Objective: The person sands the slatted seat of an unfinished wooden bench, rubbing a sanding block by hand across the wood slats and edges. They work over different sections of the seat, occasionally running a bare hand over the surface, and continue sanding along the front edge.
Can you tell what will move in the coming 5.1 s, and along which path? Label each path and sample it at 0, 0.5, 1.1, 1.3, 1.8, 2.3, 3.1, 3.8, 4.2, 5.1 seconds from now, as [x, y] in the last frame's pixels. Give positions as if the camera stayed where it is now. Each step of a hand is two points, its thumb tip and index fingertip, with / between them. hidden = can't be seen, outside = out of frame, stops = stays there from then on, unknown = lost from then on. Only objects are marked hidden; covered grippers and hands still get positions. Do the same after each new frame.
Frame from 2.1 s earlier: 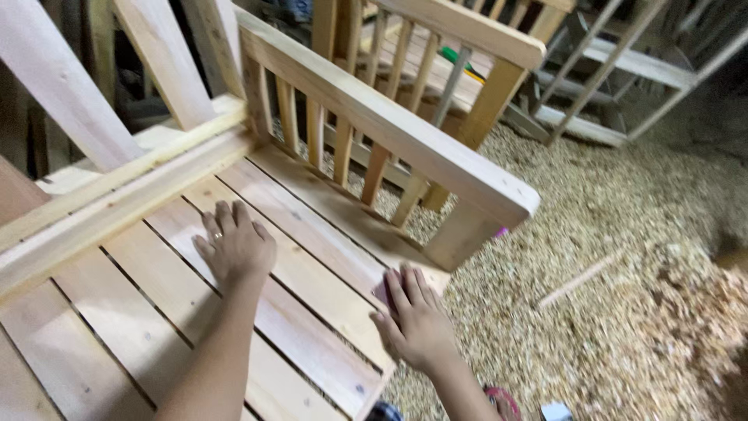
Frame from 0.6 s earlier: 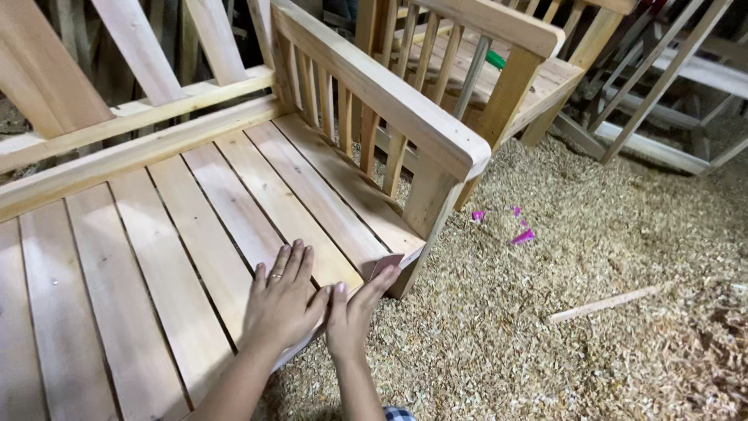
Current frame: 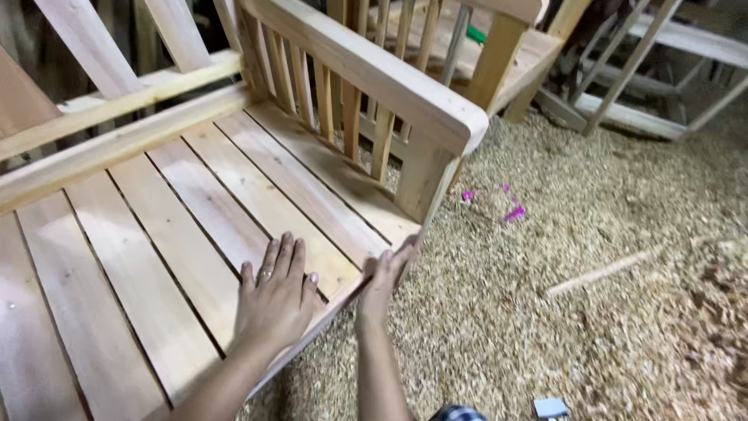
maroon sandpaper piece: [383, 264] [371, 280] [357, 295] [398, 246] [381, 263] [391, 228] [383, 264] [402, 245] [386, 267] [382, 282]
left hand: [312, 276]/[296, 240] [314, 285]/[312, 249] [299, 278]/[307, 242] [299, 279]/[309, 243] [299, 281]/[308, 242] [298, 286]/[310, 243] [302, 285]/[312, 244] stops
right hand: [382, 259]/[402, 256] [373, 282]/[385, 269] [330, 302]/[381, 278] [366, 276]/[406, 254] [376, 274]/[394, 247] [393, 260]/[397, 241] [389, 274]/[400, 252] [401, 262]/[404, 245] [398, 275]/[398, 261] [369, 285]/[405, 261]

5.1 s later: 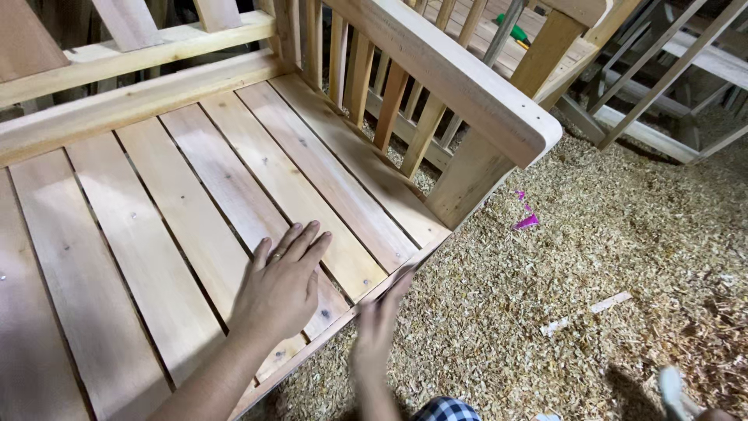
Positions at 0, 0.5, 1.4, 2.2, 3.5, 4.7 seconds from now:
maroon sandpaper piece: [395, 281] [396, 283] [405, 288] [414, 295] [427, 274] [357, 319]
right hand: [382, 282]/[419, 260] [383, 296]/[409, 273] [377, 306]/[400, 281] [360, 318]/[360, 309] [361, 310]/[358, 309] [347, 325]/[383, 301]

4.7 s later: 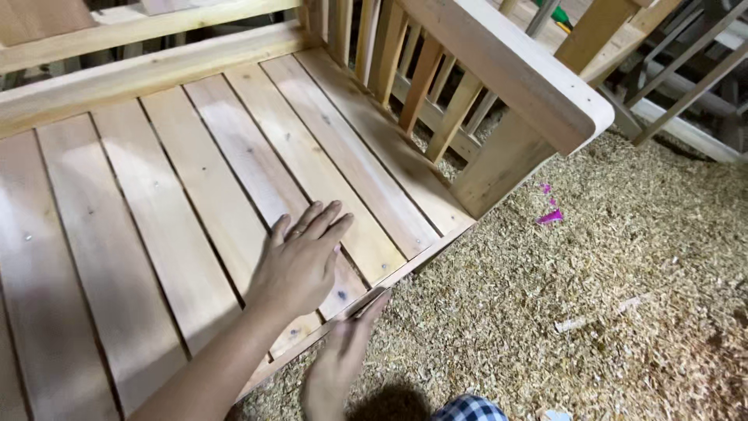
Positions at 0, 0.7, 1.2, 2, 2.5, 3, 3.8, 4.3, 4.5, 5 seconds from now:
maroon sandpaper piece: [369, 303] [423, 255] [421, 264] [416, 256] [438, 253] [456, 236] [447, 241] [453, 241] [442, 249] [446, 248]
right hand: [359, 308]/[396, 287] [444, 254]/[438, 243] [441, 256]/[441, 239] [417, 253]/[447, 239] [449, 249]/[439, 245] [446, 237]/[458, 226] [441, 250]/[457, 231] [441, 255]/[450, 230] [442, 257]/[448, 234] [442, 257]/[459, 225]

